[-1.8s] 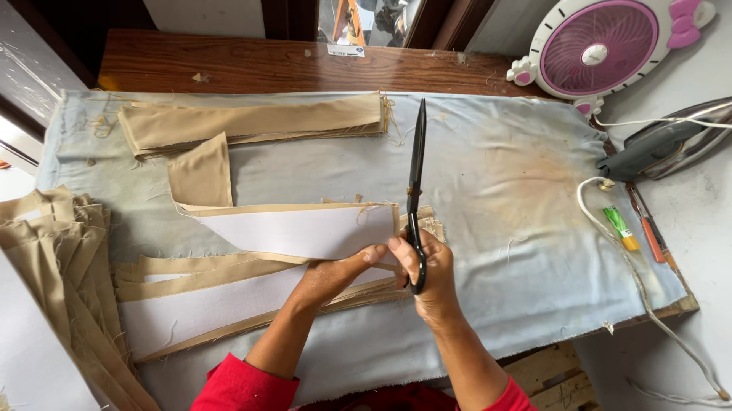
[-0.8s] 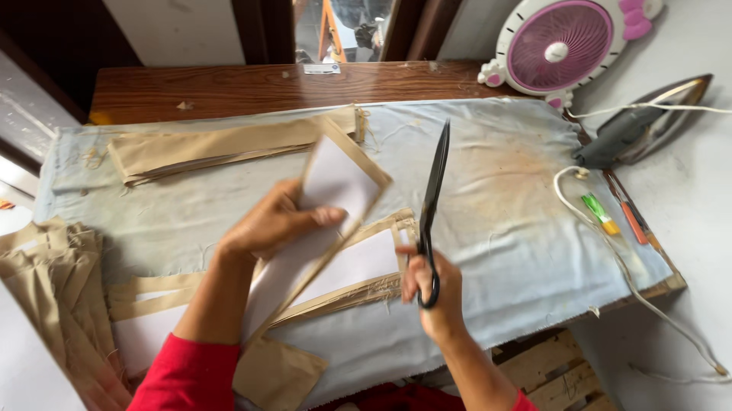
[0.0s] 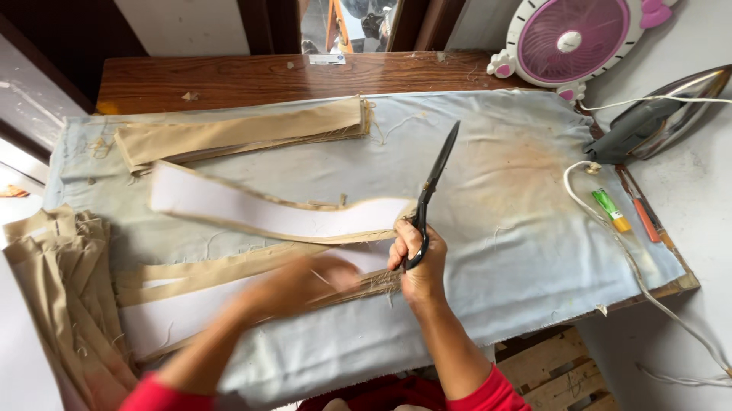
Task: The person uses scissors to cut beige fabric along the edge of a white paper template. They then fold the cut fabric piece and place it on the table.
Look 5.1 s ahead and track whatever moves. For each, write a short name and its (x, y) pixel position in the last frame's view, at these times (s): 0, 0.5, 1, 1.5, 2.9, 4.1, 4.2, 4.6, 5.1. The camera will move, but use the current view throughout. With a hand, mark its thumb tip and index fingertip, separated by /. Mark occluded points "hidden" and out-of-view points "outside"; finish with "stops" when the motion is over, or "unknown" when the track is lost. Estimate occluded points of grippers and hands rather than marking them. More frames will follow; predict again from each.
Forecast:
black tailor scissors: (428, 192) (422, 240) (390, 284) (381, 272) (384, 274) stops
left hand: (332, 285)/(358, 271) (348, 206)/(362, 210) (341, 207)/(350, 197) (338, 209)/(335, 191) (338, 214)/(337, 196) (335, 217)/(328, 195) (336, 217)/(328, 197) (341, 221)/(333, 200) (344, 222)/(332, 199)
right hand: (400, 223)/(401, 230) (405, 278)/(404, 278) (378, 332)/(384, 329) (373, 319)/(379, 320) (380, 316)/(381, 322) (376, 320)/(386, 328) (377, 320)/(389, 329) stops

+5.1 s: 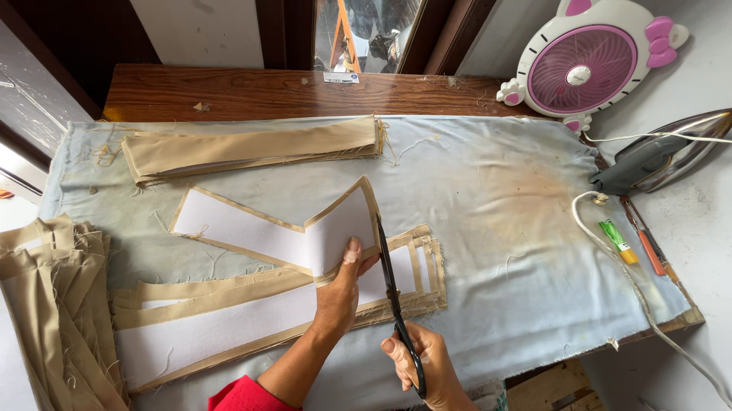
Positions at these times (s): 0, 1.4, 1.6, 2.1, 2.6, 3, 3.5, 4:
black tailor scissors: (393, 298) (401, 283) (402, 276) (399, 270) (406, 270) (436, 222) (377, 233) (386, 280)
beige collar piece with white lining: (296, 245) (306, 248) (308, 248) (307, 249) (309, 249) (309, 249) (290, 257) (271, 237)
left hand: (357, 243)/(343, 218) (368, 251)/(360, 224) (372, 253)/(364, 226) (371, 252)/(365, 226) (372, 251)/(368, 229) (359, 283)/(356, 271) (300, 269)/(320, 250) (333, 256)/(331, 248)
right hand: (382, 343)/(398, 353) (388, 326)/(406, 340) (392, 319)/(397, 331) (391, 317)/(397, 326) (396, 310)/(403, 331) (421, 260)/(410, 267) (359, 280)/(362, 285) (385, 342)/(380, 333)

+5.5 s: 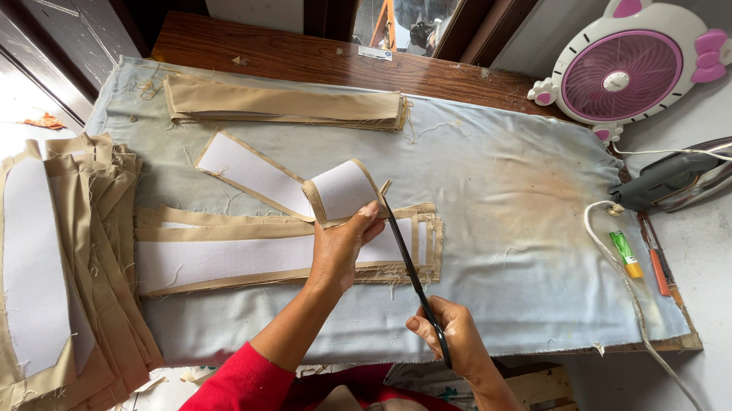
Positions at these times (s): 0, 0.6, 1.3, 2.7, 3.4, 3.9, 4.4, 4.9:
black tailor scissors: (413, 274) (415, 277) (415, 295) (429, 207) (450, 254) (450, 172) (426, 209) (397, 282)
beige collar piece with white lining: (315, 196) (316, 198) (315, 196) (325, 212) (295, 198) (338, 275) (294, 192) (259, 188)
left hand: (374, 206)/(363, 192) (377, 209)/(368, 194) (366, 209)/(370, 200) (398, 244)/(392, 225) (247, 129)/(237, 117) (379, 265)/(382, 239) (305, 188)/(290, 168) (339, 196)/(340, 214)
right hand: (408, 320)/(422, 328) (409, 322)/(423, 334) (417, 343)/(430, 351) (404, 244)/(405, 255) (437, 296)/(440, 301) (439, 216)/(443, 232) (395, 233)/(395, 252) (392, 324)/(398, 335)

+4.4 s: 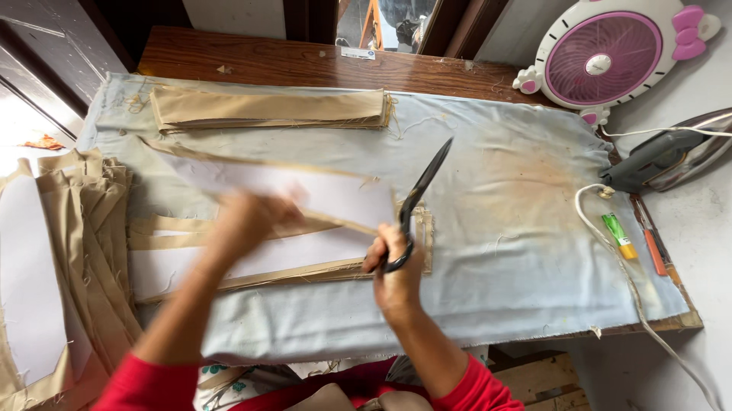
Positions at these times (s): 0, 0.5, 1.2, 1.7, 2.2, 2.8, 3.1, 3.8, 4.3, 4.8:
black tailor scissors: (412, 200) (385, 273) (388, 281) (385, 264) (385, 257) (386, 260) (388, 261) (448, 202) stops
beige collar piece with white lining: (280, 191) (245, 189) (238, 186) (235, 179) (234, 180) (234, 181) (233, 182) (236, 197) (247, 202) (252, 210)
thin beige fabric scraps: (357, 186) (357, 186) (357, 186) (357, 186) (357, 186) (357, 186) (357, 186) (357, 186) (357, 186) (347, 203)
left hand: (290, 187)/(275, 168) (325, 193)/(327, 210) (327, 192)/(329, 202) (321, 175)/(322, 189) (320, 170)/(319, 183) (321, 172)/(319, 185) (322, 171)/(321, 185) (316, 201)/(317, 203) (317, 207)/(324, 211) (304, 234)/(310, 238)
right hand: (383, 225)/(384, 244) (384, 315)/(391, 326) (396, 325)/(406, 338) (390, 307)/(404, 319) (389, 300)/(407, 312) (391, 307)/(408, 317) (393, 308)/(407, 317) (451, 239)/(463, 244) (448, 239)/(460, 228) (350, 199)/(361, 203)

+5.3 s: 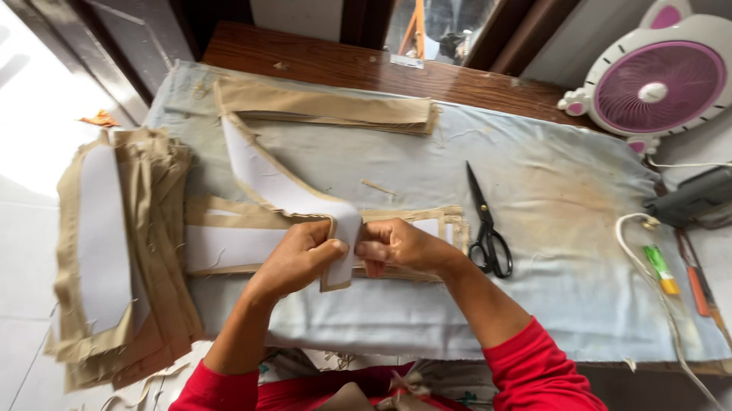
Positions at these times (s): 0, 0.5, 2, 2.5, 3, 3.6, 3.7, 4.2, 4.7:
beige collar piece with white lining: (292, 196) (334, 279) (376, 209) (363, 178) (342, 181) (340, 198) (343, 194) (367, 209) (359, 213)
left hand: (340, 248)/(338, 256) (291, 280)/(308, 279) (377, 215)/(376, 215) (324, 182)/(312, 169) (361, 229)/(369, 214) (332, 178)/(337, 174) (325, 178)/(340, 172) (382, 203)/(379, 181) (374, 193)/(371, 188)
right hand: (353, 248)/(357, 261) (390, 291)/(366, 279) (363, 233)/(365, 198) (382, 192)/(385, 172) (361, 204)/(361, 181) (366, 200)/(366, 177) (360, 199)/(359, 199) (393, 177)/(394, 171) (392, 203)/(378, 192)

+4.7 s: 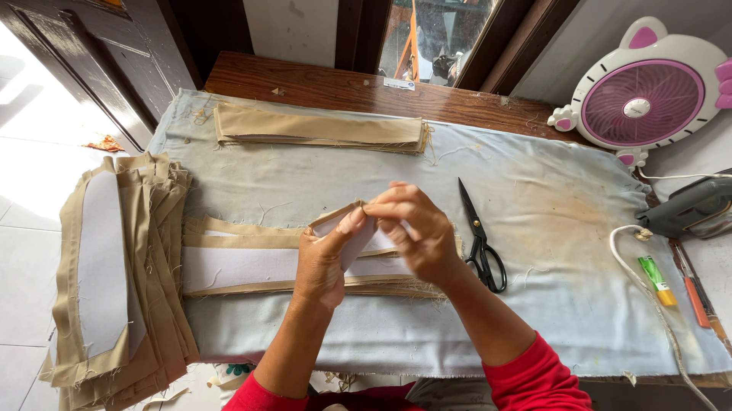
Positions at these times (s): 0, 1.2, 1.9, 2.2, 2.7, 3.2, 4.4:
beige collar piece with white lining: (349, 231) (387, 184) (401, 184) (388, 205) (328, 193) (292, 193) (354, 266)
left hand: (364, 211)/(361, 206) (329, 204)/(320, 202) (359, 226)/(353, 226) (312, 207)/(309, 206) (326, 201)/(329, 176) (311, 191)/(311, 172) (350, 219)/(352, 209)
right hand: (380, 220)/(366, 210) (348, 218)/(355, 210) (360, 211)/(367, 205) (354, 226)/(359, 212) (363, 224)/(370, 218) (377, 232)/(377, 229) (383, 181)/(376, 182)

